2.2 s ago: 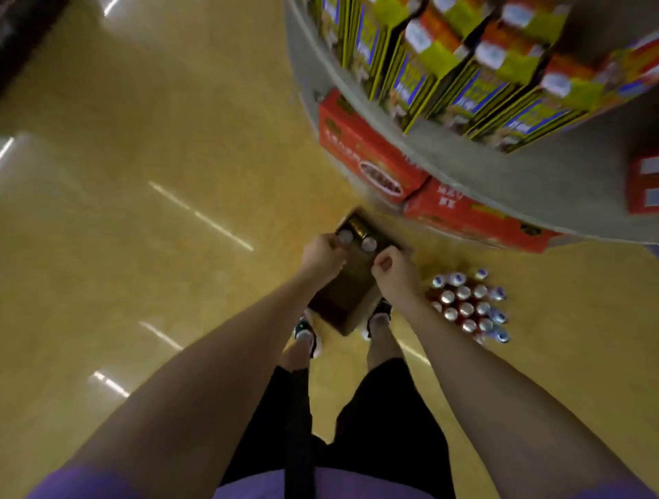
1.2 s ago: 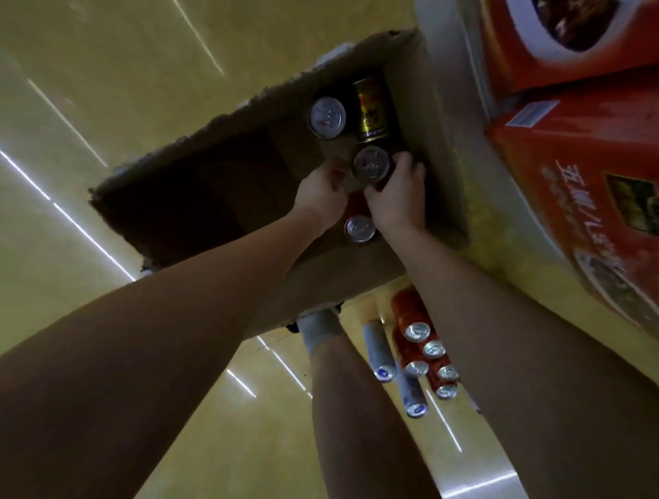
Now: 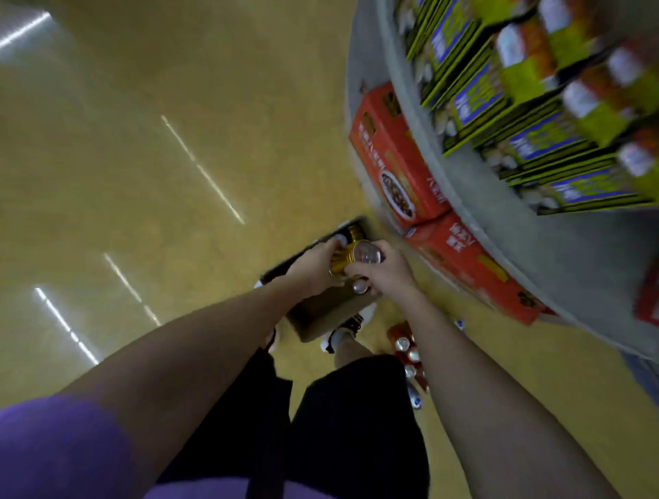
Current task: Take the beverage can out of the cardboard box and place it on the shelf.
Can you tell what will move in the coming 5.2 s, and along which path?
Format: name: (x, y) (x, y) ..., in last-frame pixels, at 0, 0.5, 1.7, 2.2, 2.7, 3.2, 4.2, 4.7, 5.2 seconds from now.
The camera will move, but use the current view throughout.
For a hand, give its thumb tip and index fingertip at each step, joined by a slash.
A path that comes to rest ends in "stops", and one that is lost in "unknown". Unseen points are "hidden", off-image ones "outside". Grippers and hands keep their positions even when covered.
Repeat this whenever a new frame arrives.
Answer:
gold beverage can: (356, 256) (520, 186) hidden hidden hidden hidden hidden hidden hidden
left hand: (345, 286)/(341, 247) (460, 218)/(475, 161) unknown
right hand: (344, 269)/(360, 253) (500, 185)/(543, 204) unknown

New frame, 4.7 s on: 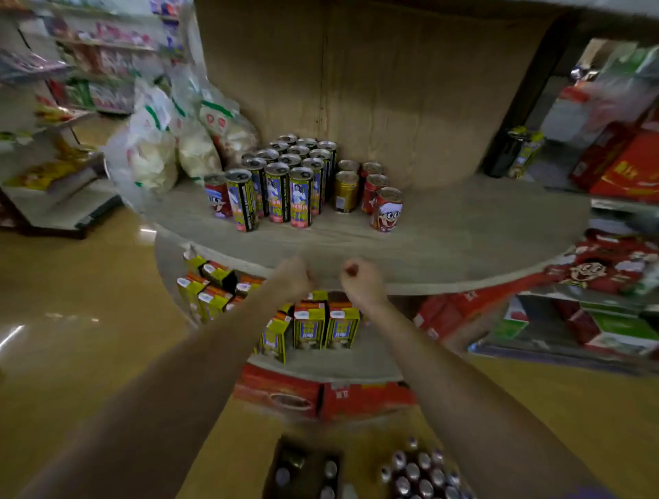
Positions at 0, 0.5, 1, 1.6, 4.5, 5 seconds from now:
gold beverage can: (292, 459) (292, 459) (292, 459) (292, 459) (349, 306) (351, 241)
left hand: (309, 286)/(308, 292) (273, 393)/(274, 400) (263, 492)/(268, 494) (289, 492)/(294, 490) (361, 319)/(370, 292) (365, 238)/(367, 220)
right hand: (342, 273)/(339, 273) (305, 397)/(302, 398) (296, 469)/(295, 470) (301, 471)/(300, 465) (344, 342)/(352, 321) (333, 259)/(359, 253)

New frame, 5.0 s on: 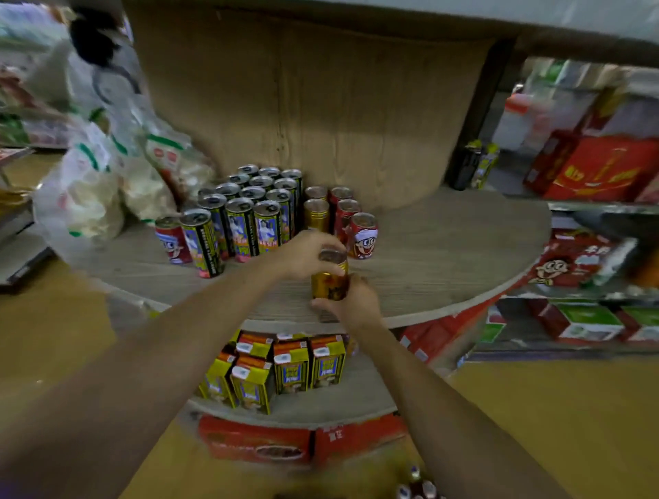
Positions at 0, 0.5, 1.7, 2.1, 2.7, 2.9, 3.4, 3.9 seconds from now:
gold beverage can: (329, 276) (319, 248) (317, 237) stops
left hand: (344, 273)/(344, 252) (317, 244)/(317, 243) (324, 264)/(331, 263) (364, 411)/(353, 413) outside outside outside outside
right hand: (311, 300)/(339, 287) (305, 268)/(330, 260) (348, 300)/(349, 297) (399, 438)/(400, 450) outside outside outside outside

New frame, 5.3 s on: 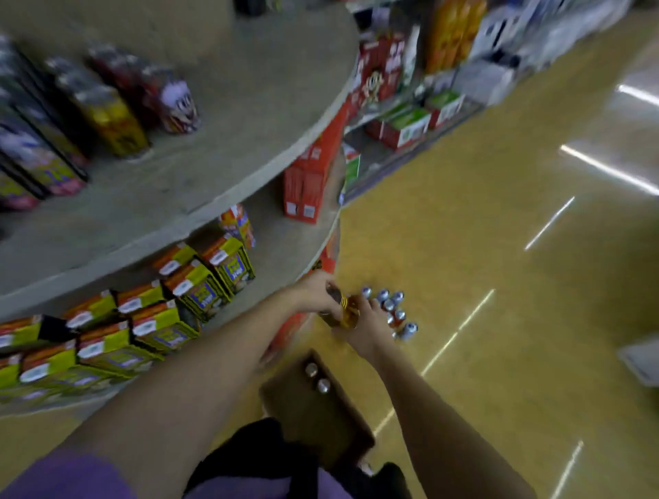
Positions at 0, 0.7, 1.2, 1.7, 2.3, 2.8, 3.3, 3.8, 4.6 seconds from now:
gold beverage can: (344, 311) (324, 174) (208, 144) (123, 160) (132, 151) stops
left hand: (341, 320)/(340, 300) (348, 129)/(315, 150) (211, 129)/(229, 110) (115, 154)/(136, 128) (124, 146)/(140, 117) (150, 122)/(153, 118) (300, 207)/(297, 210) (340, 295)/(340, 301) (318, 371)/(321, 371)
right hand: (331, 330)/(350, 302) (312, 210)/(329, 181) (194, 180)/(236, 156) (111, 190)/(148, 160) (112, 178)/(158, 148) (155, 184)/(182, 155) (309, 231)/(315, 230) (358, 326)/(366, 321) (329, 383)/(334, 378)

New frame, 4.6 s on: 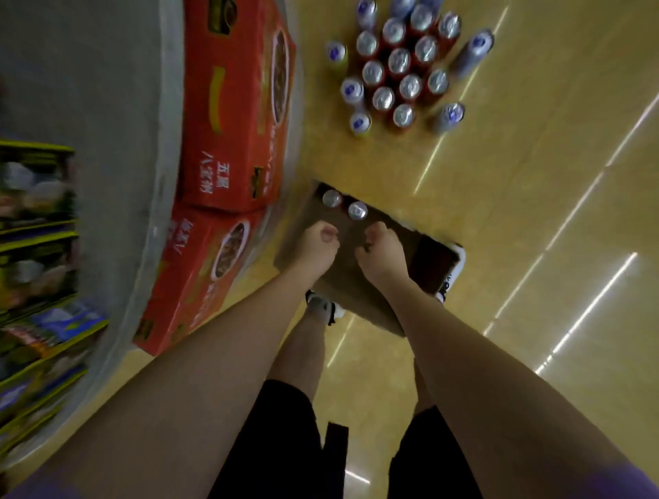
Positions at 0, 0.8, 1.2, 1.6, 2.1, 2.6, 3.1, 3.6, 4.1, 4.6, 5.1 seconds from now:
red beverage can: (357, 211) (356, 213) (343, 242) (346, 264) hidden hidden hidden hidden hidden hidden hidden
left hand: (336, 239)/(341, 235) (346, 203)/(355, 214) (345, 230)/(336, 237) (359, 260)/(344, 244) unknown
right hand: (362, 249)/(367, 233) (357, 222)/(364, 210) (360, 255)/(353, 235) (350, 270)/(354, 243) (198, 464)/(227, 255) unknown

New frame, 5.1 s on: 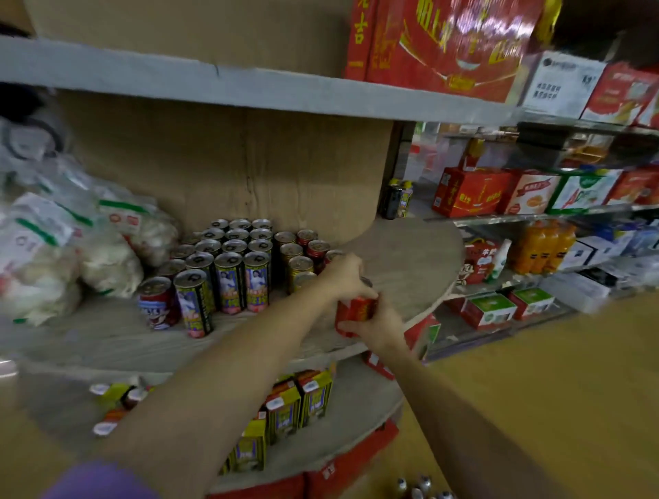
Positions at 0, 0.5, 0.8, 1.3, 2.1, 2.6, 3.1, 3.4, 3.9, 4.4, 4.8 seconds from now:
red beverage can: (355, 311) (361, 337) (366, 311) (372, 272) (335, 238) (332, 236) (328, 234) (328, 234) (328, 234) hidden hidden
left hand: (379, 297)/(359, 284) (390, 317)/(366, 307) (393, 294)/(372, 282) (386, 265)/(379, 257) (334, 228)/(336, 228) (323, 235)/(324, 227) (387, 255)/(388, 258) (417, 313)/(415, 319) (403, 436)/(398, 433) outside outside
right hand: (339, 324)/(364, 302) (342, 353)/(369, 326) (350, 325)/(375, 303) (364, 284)/(381, 273) (330, 249)/(337, 241) (333, 255)/(335, 248) (388, 267)/(386, 266) (427, 320)/(427, 322) (432, 473)/(428, 470) outside outside

